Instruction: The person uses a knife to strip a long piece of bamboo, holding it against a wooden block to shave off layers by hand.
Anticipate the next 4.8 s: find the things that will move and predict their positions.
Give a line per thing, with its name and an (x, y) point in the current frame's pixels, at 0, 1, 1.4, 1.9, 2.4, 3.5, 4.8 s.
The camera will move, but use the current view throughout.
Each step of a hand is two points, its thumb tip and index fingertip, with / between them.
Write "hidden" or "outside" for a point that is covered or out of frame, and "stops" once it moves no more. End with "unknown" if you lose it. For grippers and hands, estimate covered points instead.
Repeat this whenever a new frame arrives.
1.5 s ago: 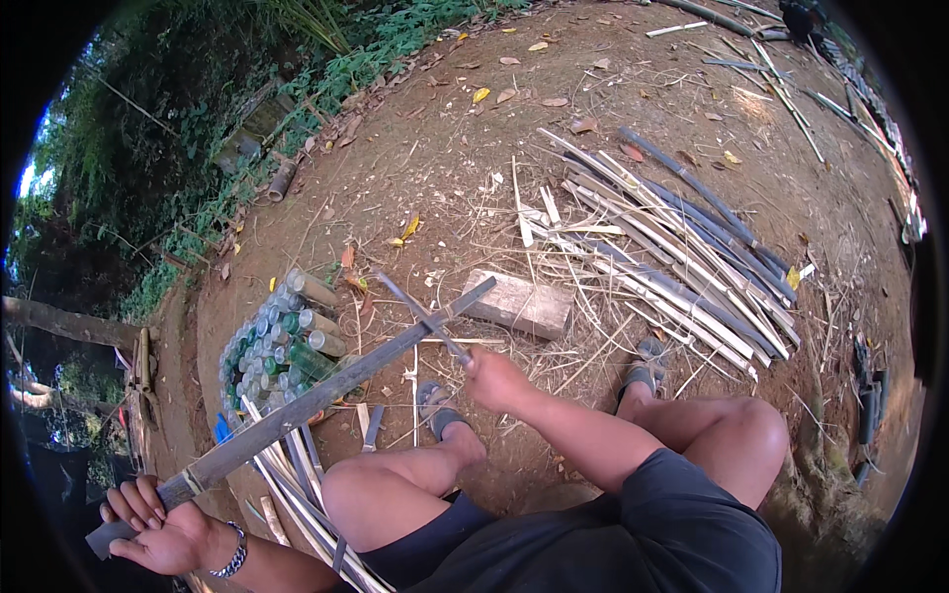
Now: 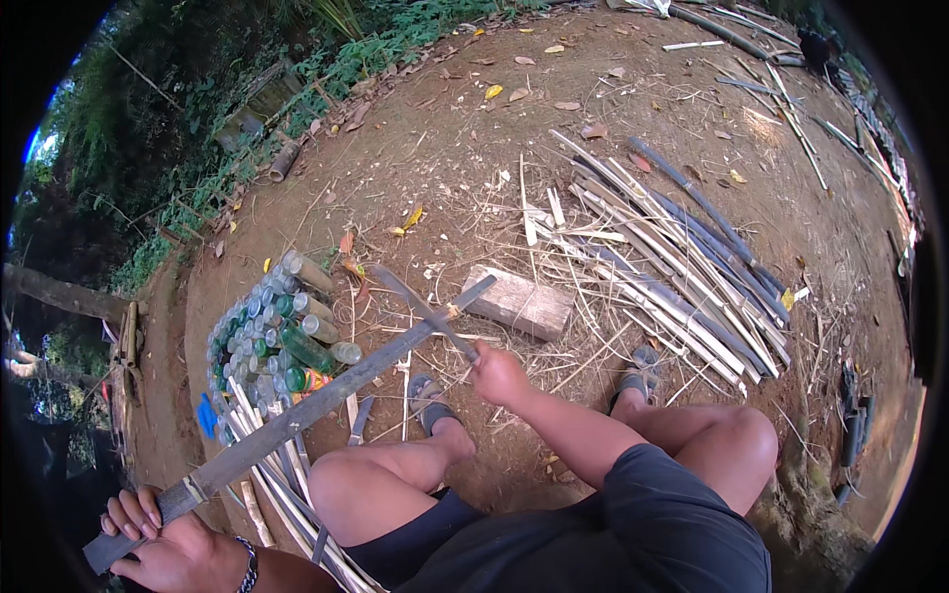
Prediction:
long split bamboo strip: (314, 405) (306, 410) (301, 428) (301, 428) (310, 411) (323, 381) (403, 355)
machete with reddish handle: (433, 319) (351, 393) (378, 385) (439, 341) (361, 392) (428, 320) (596, 273)
left hand: (109, 562)/(121, 532) (113, 563)/(125, 530) (126, 574)/(141, 542) (128, 576)/(141, 543) (109, 567)/(122, 532) (77, 520)/(98, 493) (151, 501)/(150, 465)
right hand: (478, 363)/(484, 356) (426, 424)/(422, 406) (437, 428)/(439, 410) (477, 403)/(482, 394) (456, 402)/(457, 394) (487, 355)/(489, 351) (560, 269)/(567, 275)

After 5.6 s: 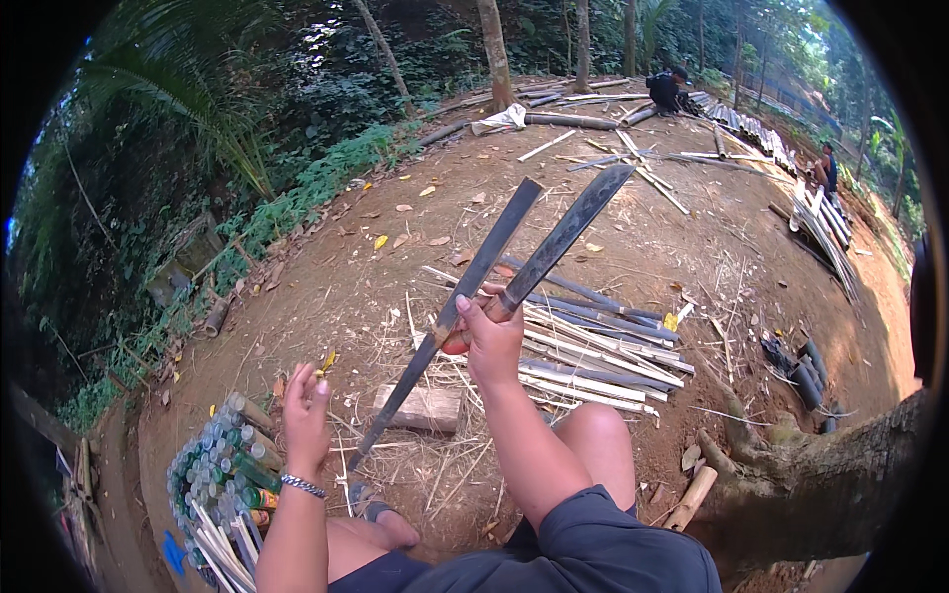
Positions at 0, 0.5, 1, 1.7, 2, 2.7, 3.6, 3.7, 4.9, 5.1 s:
long split bamboo strip: (439, 332) (325, 378) (263, 431) (242, 418) (236, 437) (273, 502) (281, 493) stops
machete with reddish handle: (546, 256) (387, 264) (464, 282) (485, 312) (441, 343) (306, 482) (320, 479) (320, 479) (380, 439) (336, 485)
left hand: (322, 385)/(309, 365) (323, 329)/(317, 315) (58, 373)/(68, 360) (97, 426)/(105, 384) (63, 455)/(73, 408) unknown
right hand: (463, 299)/(484, 290) (353, 375)/(363, 350) (450, 373)/(467, 359) (467, 377)/(481, 366) (451, 414)/(455, 401) (377, 505)/(377, 493) (388, 515)/(385, 500) (387, 518)/(385, 503) (424, 479)/(424, 471) (414, 482)/(414, 475)

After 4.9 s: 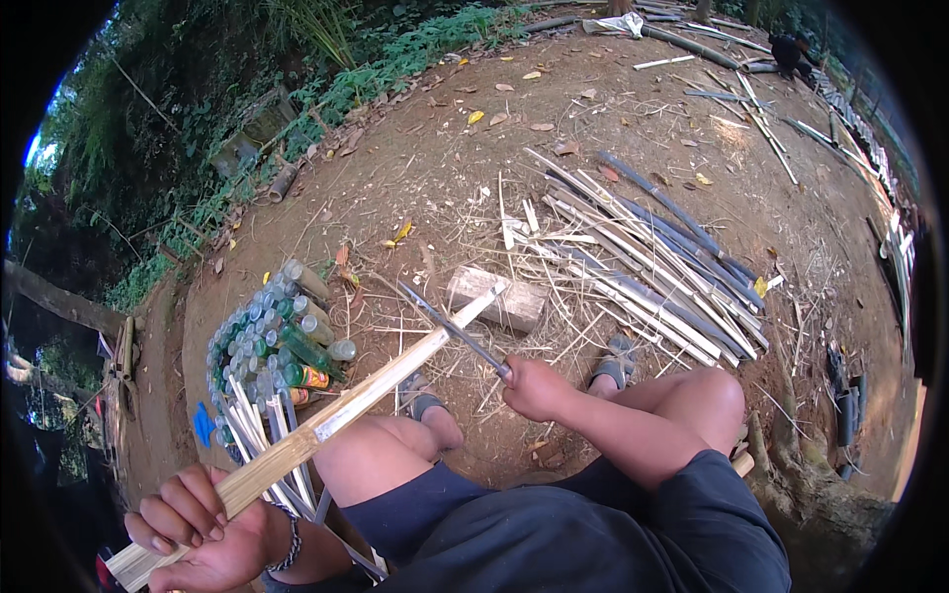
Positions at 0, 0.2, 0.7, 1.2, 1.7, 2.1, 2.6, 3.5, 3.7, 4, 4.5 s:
long split bamboo strip: (350, 405) (347, 399) (353, 367) (332, 354) (328, 336) (329, 353) (336, 366) (333, 342) (332, 336) (315, 338) (316, 361)
machete with reddish handle: (461, 335) (399, 382) (495, 302) (481, 310) (468, 301) (468, 295) (404, 317) (515, 301) (497, 304) (500, 300) (425, 326)
left hand: outside/(173, 545) (150, 587)/(158, 532) (112, 534)/(134, 490) (78, 453)/(114, 441) (79, 383)/(95, 402) (76, 458)/(109, 450) (81, 486)/(117, 466) unknown
right hand: (500, 391)/(502, 381) (488, 392)/(489, 382) (503, 352)/(507, 346) (491, 351)/(496, 347) (508, 340)/(510, 334) (493, 339)/(497, 335) (469, 350)/(470, 343) (522, 330)/(524, 329) (526, 335)/(529, 332) (511, 328)/(516, 330) (467, 374)/(470, 365)

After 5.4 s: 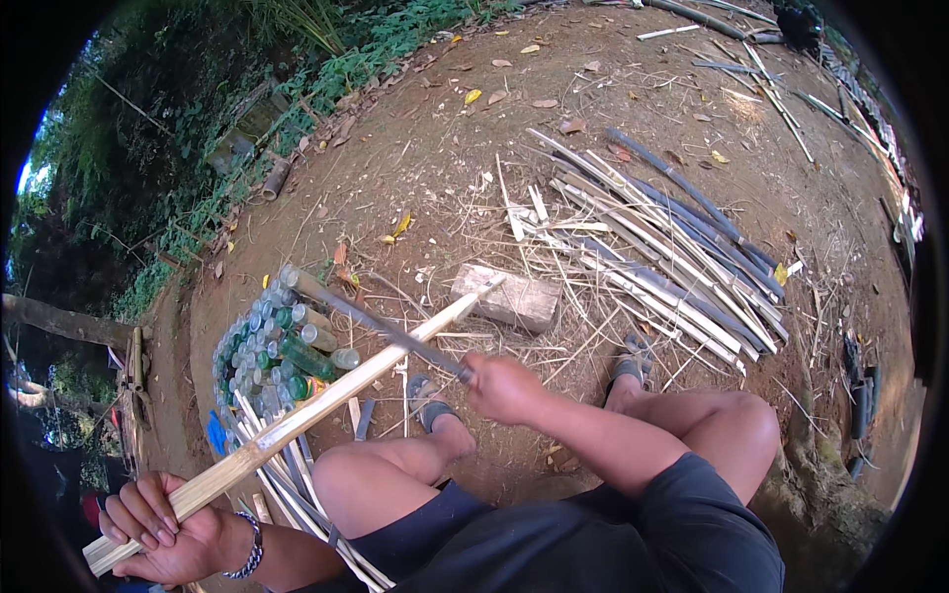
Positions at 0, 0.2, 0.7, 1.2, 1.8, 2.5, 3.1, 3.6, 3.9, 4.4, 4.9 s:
long split bamboo strip: (308, 414) (308, 399) (313, 400) (314, 399) (309, 392) (301, 391) (301, 384) (300, 392) (299, 396) (291, 390) (313, 406)
machete with reddish handle: (400, 338) (500, 296) (506, 305) (402, 340) (466, 297) (454, 308) (427, 341) (498, 304) (468, 316) (532, 312) (391, 353)
left hand: (118, 578)/(125, 537) (105, 564)/(120, 528) (96, 543)/(114, 510) (103, 547)/(124, 516) (109, 545)/(129, 510) (98, 535)/(118, 501) (86, 478)/(104, 496) unknown
right hand: (480, 382)/(481, 373) (513, 352)/(514, 344) (532, 339)/(535, 336) (479, 374)/(481, 367) (499, 341)/(501, 335) (500, 360)/(503, 353) (503, 351)/(506, 348) (524, 340)/(526, 335) (520, 350)/(520, 338) (538, 360)/(544, 364) (468, 391)/(468, 377)

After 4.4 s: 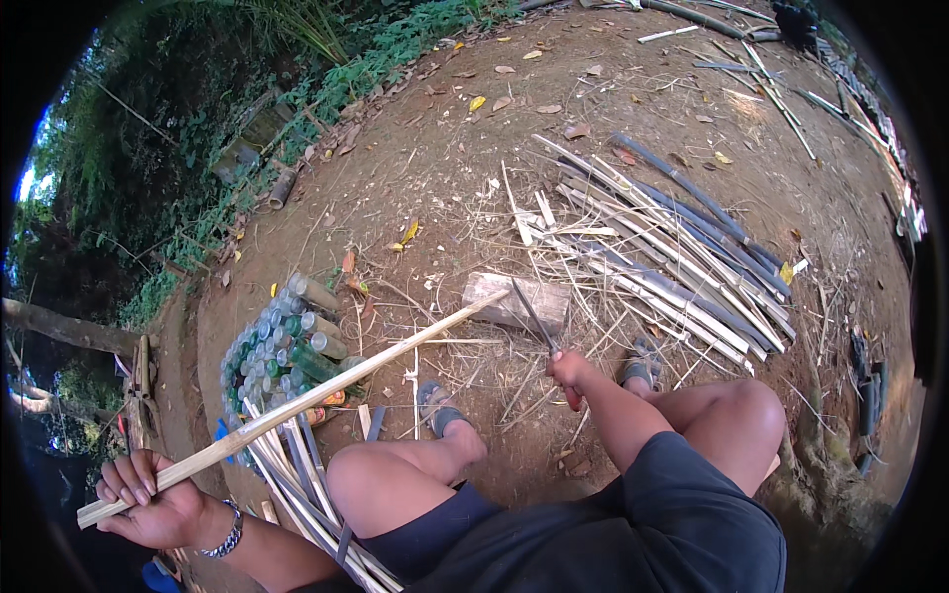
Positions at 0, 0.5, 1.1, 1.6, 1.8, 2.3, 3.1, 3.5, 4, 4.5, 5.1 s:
long split bamboo strip: (302, 403) (326, 418) (326, 406) (323, 402) (322, 401) (321, 403) (303, 408) (313, 437) (320, 446) (320, 420) (322, 399)
machete with reddish handle: (537, 320) (400, 364) (503, 318) (462, 325) (506, 321) (493, 319) (451, 329) (296, 439) (349, 400) (398, 369) (523, 310)
left hand: (100, 524)/(115, 499) (121, 572)/(137, 548) unknown
right hand: (545, 367)/(550, 371) (477, 399)/(476, 386) (524, 361)/(526, 355) (525, 366)/(526, 360) (536, 357)/(538, 353) (537, 353)/(540, 349) (489, 386)/(494, 377) (404, 472)/(401, 455) (448, 431)/(449, 418) (482, 397)/(481, 385) (539, 347)/(541, 340)

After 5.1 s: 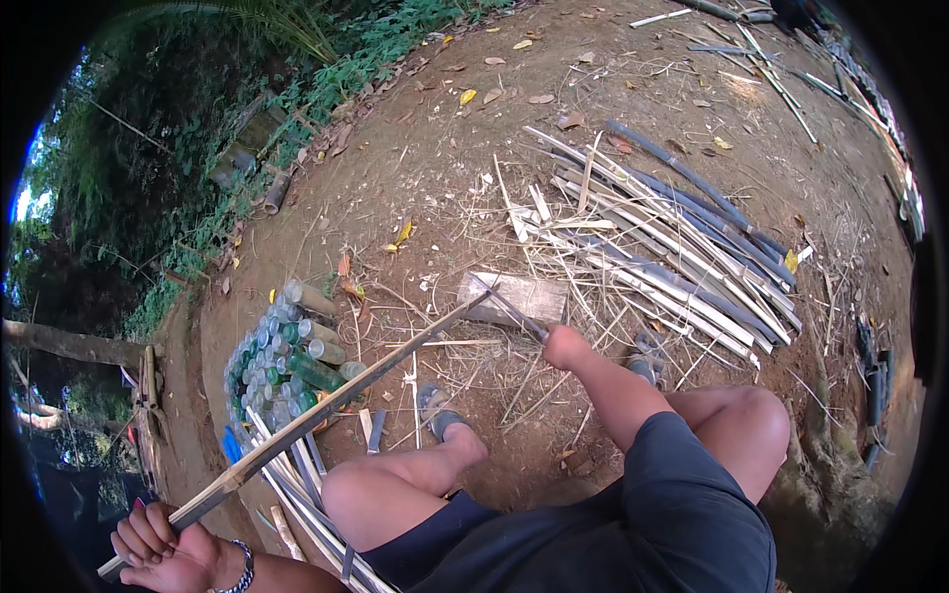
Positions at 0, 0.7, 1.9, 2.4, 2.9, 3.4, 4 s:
long split bamboo strip: (311, 418) (311, 410) (309, 406) (297, 438) (295, 477) (301, 453) (311, 415)
machete with reddish handle: (516, 311) (496, 308) (527, 315) (389, 363) (407, 358) (450, 344) (371, 371)
left hand: (118, 580)/(152, 569) (111, 567)/(141, 554) (115, 559)/(134, 539) (137, 586)/(141, 557) outside outside/(158, 584) (112, 574)/(127, 554)
right hand: (534, 348)/(536, 341) (518, 342)/(523, 339) (541, 345)/(548, 345) (450, 420)/(455, 408) (462, 418)/(464, 404) (495, 396)/(496, 385) (451, 398)/(449, 384)

